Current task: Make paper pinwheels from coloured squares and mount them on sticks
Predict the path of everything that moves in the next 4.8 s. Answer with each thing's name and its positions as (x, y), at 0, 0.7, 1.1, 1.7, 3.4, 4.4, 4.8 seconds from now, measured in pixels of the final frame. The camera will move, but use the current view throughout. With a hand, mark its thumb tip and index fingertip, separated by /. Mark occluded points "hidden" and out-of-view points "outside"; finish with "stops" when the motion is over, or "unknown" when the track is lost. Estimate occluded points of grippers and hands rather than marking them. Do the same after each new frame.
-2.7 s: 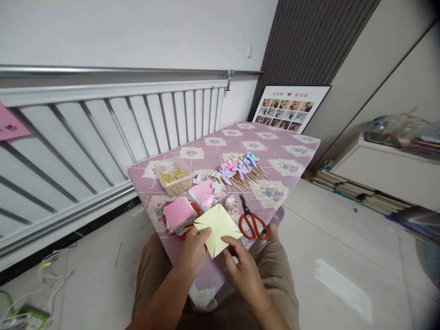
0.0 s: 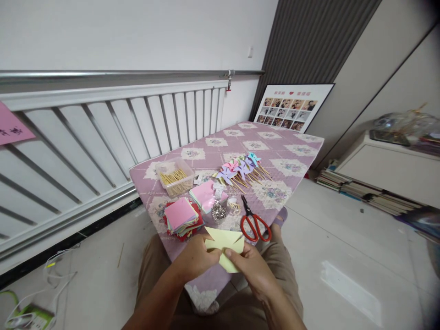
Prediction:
yellow paper square: (225, 246) (229, 238) (226, 235) (222, 233) (227, 228) (227, 228) (223, 224)
left hand: (217, 252)/(225, 249) (215, 238)/(216, 234) (227, 243)/(226, 240) (225, 234)/(225, 233) (228, 234)/(229, 238) (228, 235)/(230, 242) (223, 229)/(226, 235)
right hand: (223, 248)/(219, 240) (227, 238)/(225, 233) (225, 235)/(224, 231) (230, 233)/(226, 229) (233, 239)/(232, 249) (233, 239)/(232, 248) (237, 239)/(238, 235)

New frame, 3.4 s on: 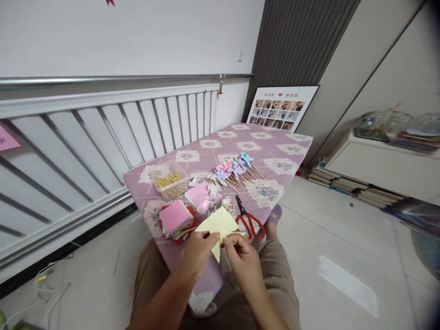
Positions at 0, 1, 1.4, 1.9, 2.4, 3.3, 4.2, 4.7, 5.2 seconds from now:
yellow paper square: (219, 228) (220, 228) (216, 224) (221, 218) (220, 211) (221, 206) (212, 201) (216, 201) (218, 201)
left hand: (221, 233)/(222, 238) (220, 235)/(222, 242) (216, 230)/(219, 235) (213, 221)/(213, 226) (211, 214)/(213, 214) (214, 215)/(214, 215) (210, 197)/(210, 197) (214, 197)/(213, 195) unknown
right hand: (226, 238)/(225, 248) (226, 238)/(225, 248) (230, 238)/(231, 234) (222, 217)/(216, 216) (215, 213)/(213, 209) (219, 207)/(218, 204) (223, 209)/(225, 208) (223, 221)/(216, 211) (222, 212)/(220, 217)

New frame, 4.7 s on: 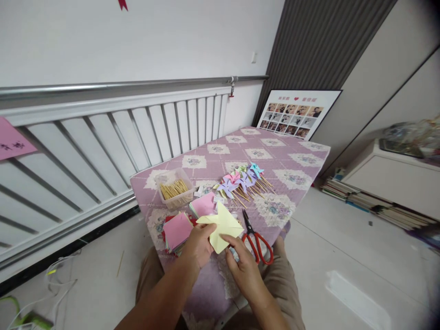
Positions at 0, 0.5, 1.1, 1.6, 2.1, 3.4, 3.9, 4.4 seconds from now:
yellow paper square: (221, 226) (223, 227) (225, 231) (225, 232) (226, 236) (230, 236) (228, 235) (223, 231)
right hand: (228, 249)/(221, 237) (228, 240)/(225, 246) (230, 239)/(231, 249) (229, 240)/(229, 251) (246, 238)/(248, 229) (230, 235)/(226, 232) (227, 235)/(225, 231) (233, 236)/(233, 235)

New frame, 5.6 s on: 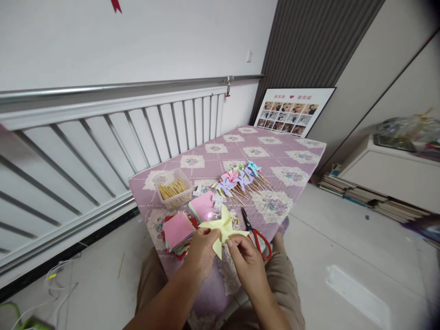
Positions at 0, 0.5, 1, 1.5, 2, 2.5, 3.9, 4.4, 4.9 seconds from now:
yellow paper square: (223, 229) (224, 231) (223, 231) (222, 235) (223, 240) (223, 240) (196, 264) (196, 264) (201, 255)
left hand: (225, 229)/(223, 229) (226, 232)/(225, 235) (224, 232)/(222, 238) (218, 236)/(219, 239) (217, 242)/(219, 243) (216, 244)/(217, 247) (196, 260)/(197, 261) (195, 262)/(197, 260) unknown
right hand: (229, 240)/(227, 247) (228, 237)/(231, 248) (226, 238)/(228, 250) (231, 235)/(231, 226) (220, 241)/(216, 237) (220, 244)/(215, 240) (207, 223)/(209, 218) (205, 219)/(207, 216) (226, 251)/(230, 255)

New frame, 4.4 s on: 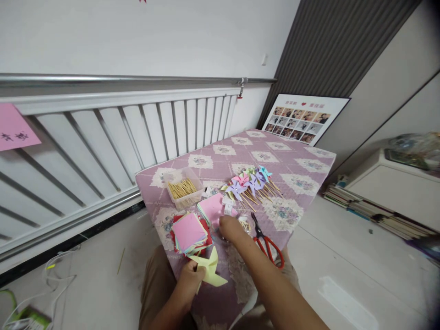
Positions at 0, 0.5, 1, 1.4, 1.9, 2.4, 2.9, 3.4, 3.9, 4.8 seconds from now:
yellow paper square: (208, 269) (215, 261) (223, 252) (229, 249) (231, 249) (233, 249) (234, 250) (235, 251) (235, 251) (238, 260)
small metal pin: hidden (241, 257) (252, 254) (250, 257) (237, 254) hidden hidden hidden hidden hidden
right hand: (216, 223)/(218, 219) (241, 258)/(246, 263) (252, 250)/(256, 260) (251, 253)/(253, 261) (239, 258)/(239, 263) (241, 259)/(237, 266) (243, 260)/(244, 268) (244, 262)/(246, 273) (243, 262)/(248, 275) (237, 265)/(243, 254)

